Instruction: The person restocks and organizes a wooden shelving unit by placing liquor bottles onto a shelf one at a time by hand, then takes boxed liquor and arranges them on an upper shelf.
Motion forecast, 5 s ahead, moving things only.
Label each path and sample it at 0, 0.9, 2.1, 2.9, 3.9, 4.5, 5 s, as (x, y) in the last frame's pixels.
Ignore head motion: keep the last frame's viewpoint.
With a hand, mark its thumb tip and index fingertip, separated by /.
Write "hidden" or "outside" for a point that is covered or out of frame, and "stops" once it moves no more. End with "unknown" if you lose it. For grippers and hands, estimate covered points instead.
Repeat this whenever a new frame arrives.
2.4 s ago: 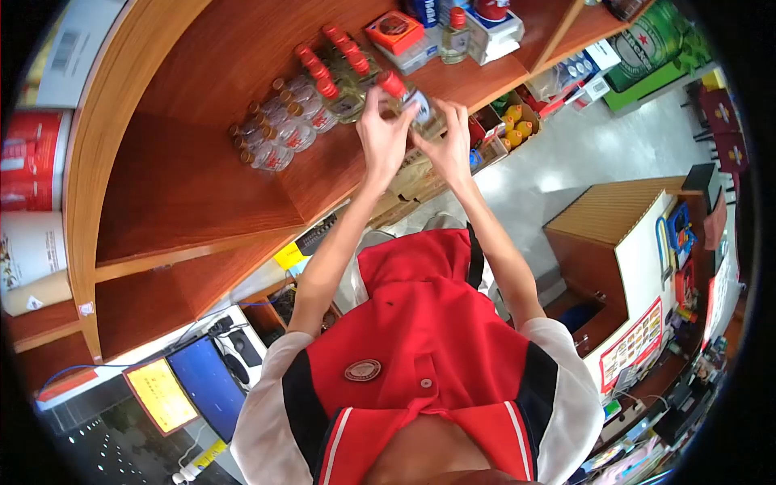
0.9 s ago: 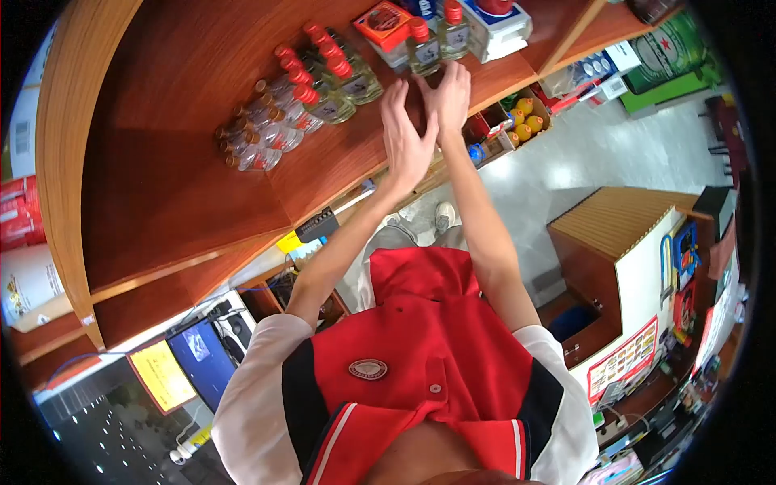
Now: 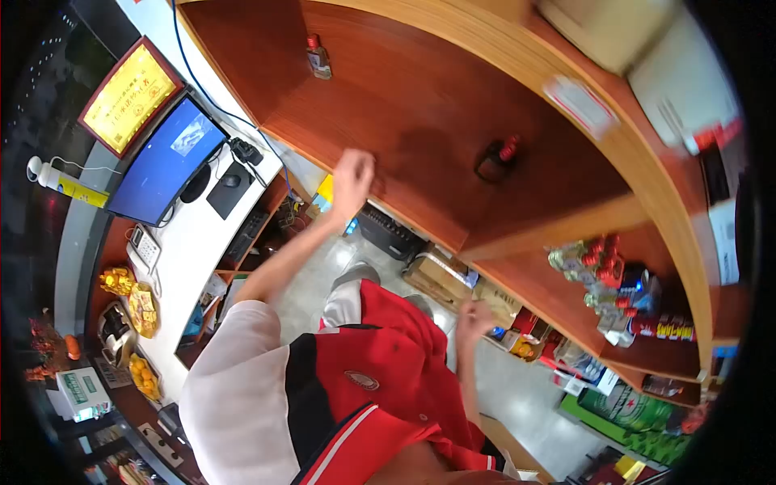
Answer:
small clear liquor bottle with red cap: (319, 58) (310, 51) (461, 298) (598, 310) (602, 296) stops
left hand: (372, 165)/(370, 161) (318, 59)/(304, 37) (455, 310)/(457, 284) (584, 305)/(595, 288) (523, 320)/(529, 313) (435, 217)/(434, 214) (499, 169)/(497, 148)
right hand: (470, 295)/(469, 309) (318, 76)/(328, 66) (456, 318)/(462, 303) (574, 303)/(594, 305) (579, 290)/(592, 302) (516, 305)/(507, 315) (430, 269)/(425, 283)

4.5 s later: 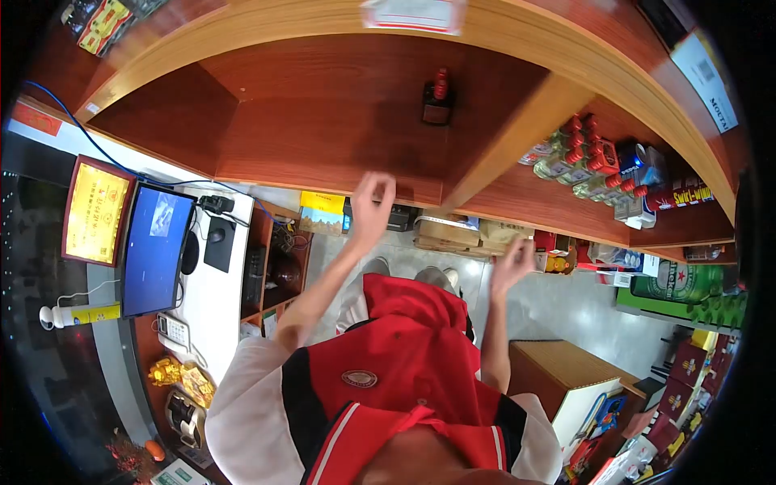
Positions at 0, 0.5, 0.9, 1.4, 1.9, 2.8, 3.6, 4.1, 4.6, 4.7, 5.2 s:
small dark liquor bottle with red cap: (436, 104) (440, 98) (414, 144) (430, 265) (510, 213) (533, 165) hidden hidden hidden hidden (536, 162)
small dark liquor bottle with red cap: hidden hidden (438, 95) (438, 95) (438, 95) (438, 95) (438, 95) (429, 104) (398, 212) (408, 234) (504, 227)
left hand: (395, 185)/(393, 183) (440, 109)/(429, 90) (410, 128)/(403, 132) (434, 265)/(426, 251) (520, 218)/(516, 196) (536, 170)/(529, 153) (431, 101)/(421, 80) (436, 103)/(424, 94) (399, 199)/(389, 198) (408, 226)/(395, 222) (512, 229)/(506, 207)
right hand: (517, 234)/(512, 246) (415, 235)/(418, 251) (410, 226)/(422, 221) (410, 282)/(449, 255) (498, 223)/(530, 206) (526, 174)/(551, 167) (433, 255)/(438, 260) (423, 259)/(428, 263) (389, 248)/(431, 222) (397, 261)/(432, 235) (487, 237)/(522, 221)

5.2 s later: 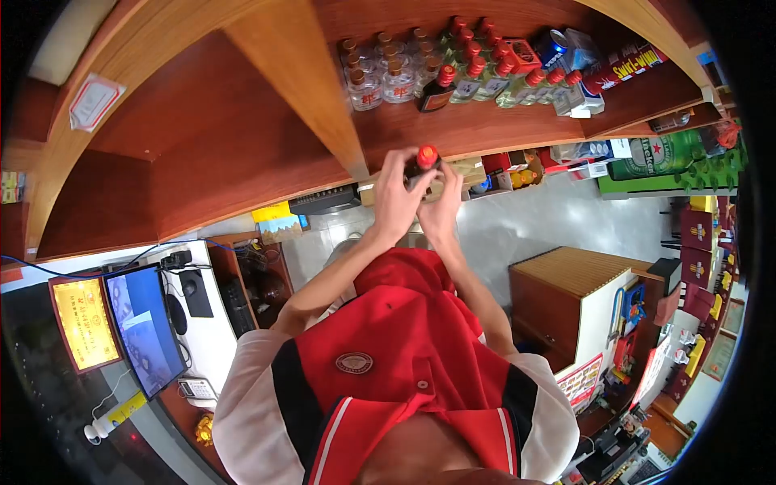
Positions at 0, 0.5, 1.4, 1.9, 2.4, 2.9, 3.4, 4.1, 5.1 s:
small dark liquor bottle with red cap: (436, 91) (436, 91) (436, 91) (439, 91) (424, 93) (403, 95) stops
small dark liquor bottle with red cap: (423, 173) (403, 110) (372, 105) stops
left hand: (429, 173)/(412, 153) (404, 113)/(392, 95) (401, 133)/(374, 110) (409, 136)/(378, 115) (405, 133)/(375, 115) (400, 139)/(377, 115) (413, 143)/(405, 126) (422, 152)/(417, 135) (588, 183)/(588, 170)
right hand: (412, 189)/(441, 159) (405, 127)/(424, 105) (372, 120)/(389, 102) (431, 103)/(463, 93) (415, 104)/(444, 93) (393, 107)/(424, 97) (472, 163)/(487, 159) (470, 279)/(474, 281) (549, 265)/(546, 267)

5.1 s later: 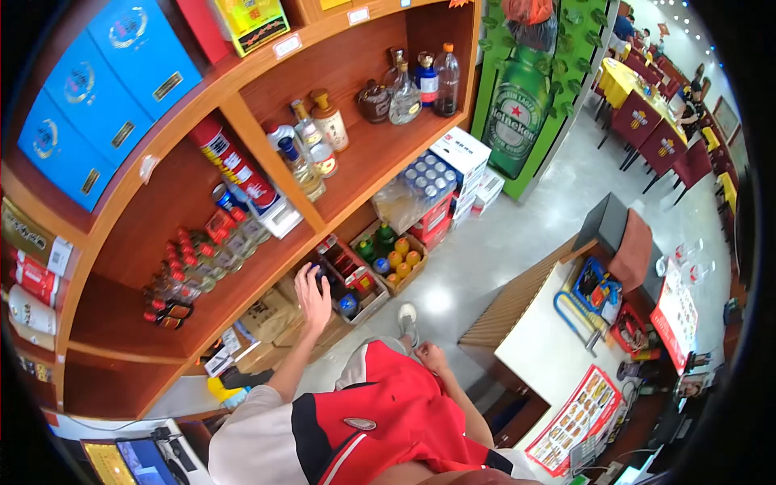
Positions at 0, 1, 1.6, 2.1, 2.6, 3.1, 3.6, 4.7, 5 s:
yellow and red liquor box: hidden outside outside outside (495, 60) (487, 110) (323, 375) (111, 419) (109, 400)
left hand: (323, 278)/(315, 266) (413, 151)/(412, 147) (437, 162)/(434, 158) (452, 39)/(439, 30) (478, 88)/(484, 83) (460, 181)/(484, 165) (352, 373)/(352, 346) (168, 411)/(152, 427) (152, 394)/(135, 403)
right hand: (413, 350)/(420, 350) outside outside outside (535, 27)/(492, 4) (490, 122)/(459, 91) (365, 362)/(321, 304) (147, 409)/(133, 381) (136, 396)/(125, 368)

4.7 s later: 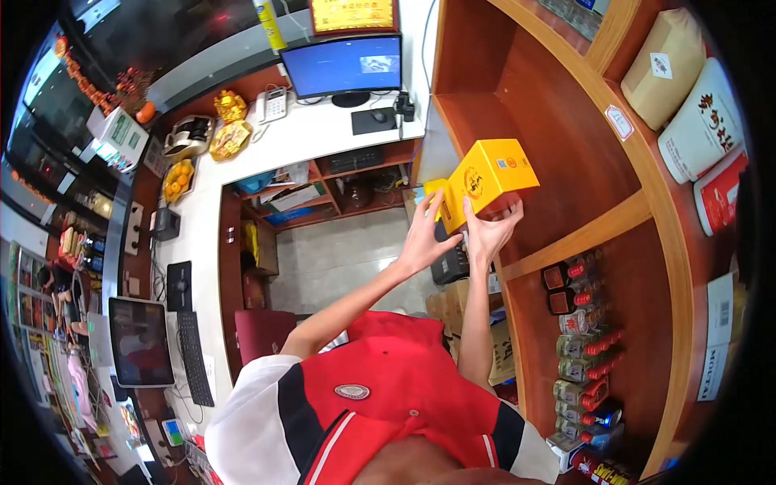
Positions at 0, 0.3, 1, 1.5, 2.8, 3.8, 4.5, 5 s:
yellow and red liquor box: (487, 182) (501, 148) (496, 72) stops
left hand: (457, 237)/(438, 189) (477, 185)/(470, 146) (484, 96)/(474, 75) (488, 91)/(479, 75) (427, 374)/(423, 367) outside unknown
right hand: (467, 200)/(514, 196) (481, 159)/(523, 161) (483, 81)/(510, 87) (484, 85)/(508, 92) outside unknown

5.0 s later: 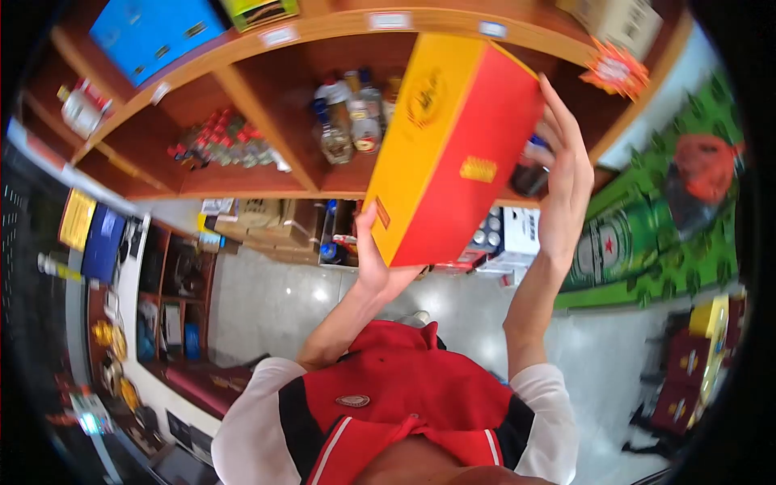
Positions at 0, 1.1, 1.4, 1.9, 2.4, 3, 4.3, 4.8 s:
yellow and red liquor box: (451, 148) (180, 285) (146, 237) (140, 177) (135, 160) (138, 150) hidden hidden
left hand: (365, 207)/(415, 190) (165, 320)/(173, 308) (139, 270)/(143, 271) (141, 200)/(128, 200) (136, 176)/(128, 178) (139, 166)/(131, 168) (276, 278)/(279, 278) (342, 218)/(351, 217)
right hand: (577, 151)/(542, 86) (145, 286)/(146, 254) (120, 244)/(118, 214) (120, 190)/(121, 168) (120, 170)/(116, 151) (124, 163)/(122, 141) (282, 309)/(282, 315) outside

